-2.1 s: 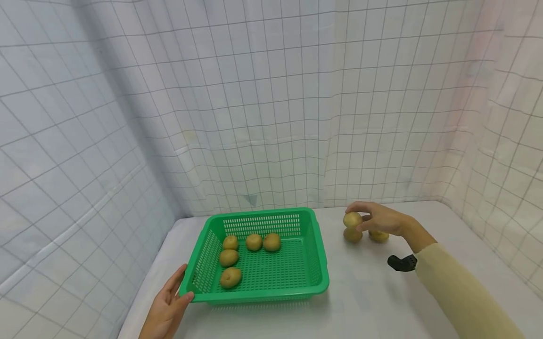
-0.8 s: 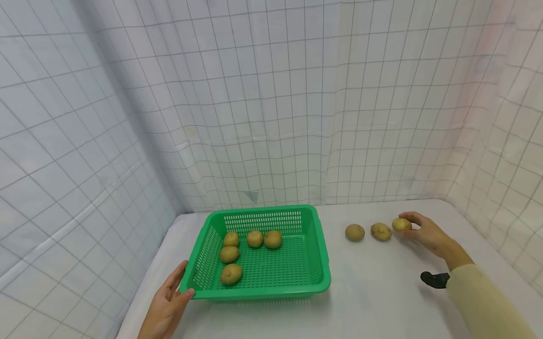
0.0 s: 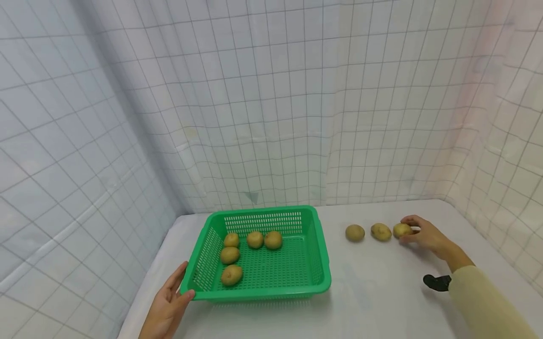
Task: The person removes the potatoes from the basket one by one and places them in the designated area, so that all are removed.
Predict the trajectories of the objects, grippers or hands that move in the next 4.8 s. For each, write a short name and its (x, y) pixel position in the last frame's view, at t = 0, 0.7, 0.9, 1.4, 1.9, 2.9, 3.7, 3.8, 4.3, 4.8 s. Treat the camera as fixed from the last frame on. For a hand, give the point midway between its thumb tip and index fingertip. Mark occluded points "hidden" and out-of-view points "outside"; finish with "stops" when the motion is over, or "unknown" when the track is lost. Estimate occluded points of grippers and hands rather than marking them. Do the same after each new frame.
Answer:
right hand: (390, 231) (390, 223) (391, 222) (381, 214) (351, 210) (299, 207) (263, 216) (259, 218) (257, 228) (260, 234)

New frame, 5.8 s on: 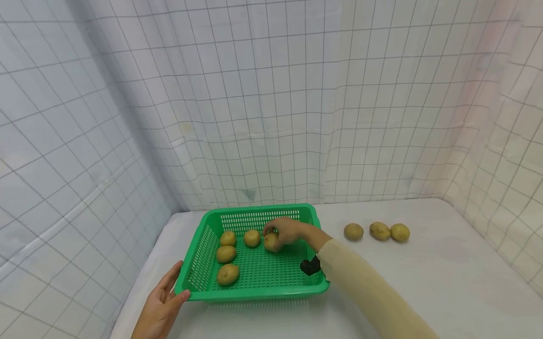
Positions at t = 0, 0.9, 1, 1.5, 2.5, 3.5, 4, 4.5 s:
oval yellow-brown potato: (272, 242) (265, 230) (265, 228) (266, 222) (300, 215) (334, 215) (358, 216) (385, 217)
right hand: (260, 243) (253, 231) (254, 228) (254, 222) (287, 214) (321, 212) (346, 214) (373, 213)

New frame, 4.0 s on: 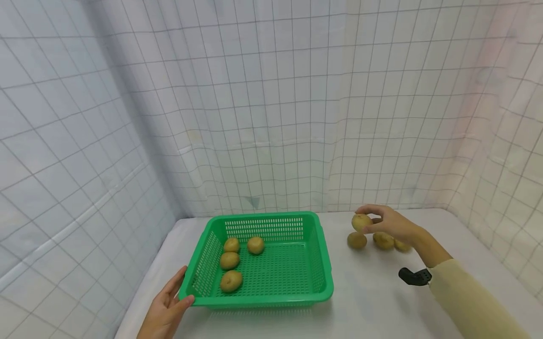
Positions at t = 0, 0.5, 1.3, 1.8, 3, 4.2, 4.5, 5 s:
oval yellow-brown potato: (361, 223) (388, 224) (422, 234) (427, 244) stops
right hand: (349, 222) (376, 221) (408, 231) (414, 239) (402, 217) (348, 215) (337, 216) (323, 216)

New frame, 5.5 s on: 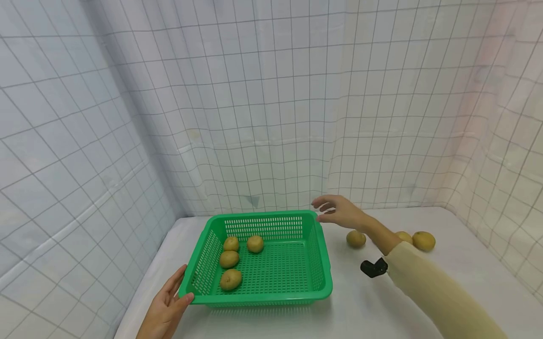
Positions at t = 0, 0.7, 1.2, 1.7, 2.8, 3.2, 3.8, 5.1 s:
round yellow potato: (255, 244) (255, 244) (255, 244) (255, 244) (257, 248) (256, 250) (251, 231) (269, 222)
right hand: (305, 212) (270, 213) (250, 218) (241, 226) (244, 248) (242, 251) (238, 230) (255, 224)

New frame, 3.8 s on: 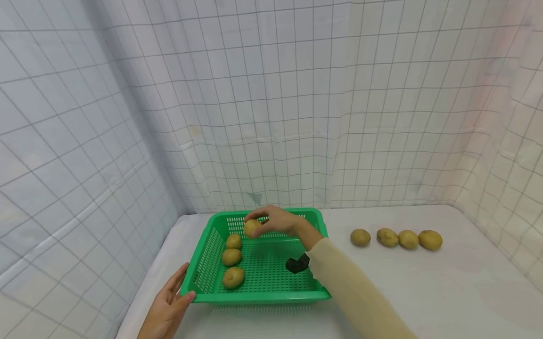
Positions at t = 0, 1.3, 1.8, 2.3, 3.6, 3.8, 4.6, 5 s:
round yellow potato: (253, 229) (271, 221) (287, 220) (299, 219) (346, 233) (353, 238) (366, 259) (367, 263)
right hand: (239, 228) (257, 222) (273, 220) (284, 220) (331, 231) (338, 235) (353, 254) (353, 257)

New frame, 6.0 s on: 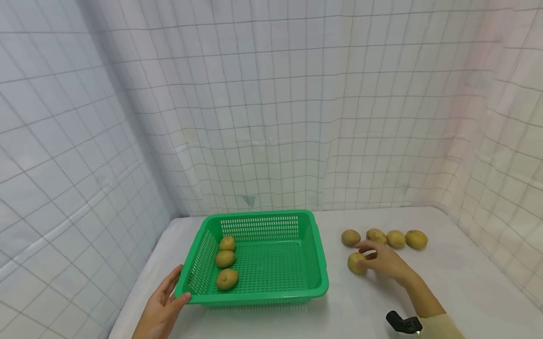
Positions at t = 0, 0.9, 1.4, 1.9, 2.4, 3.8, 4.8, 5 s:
right hand: (346, 255) (330, 238) (316, 235) (298, 229) (280, 228) (223, 250) (220, 278) (219, 279)

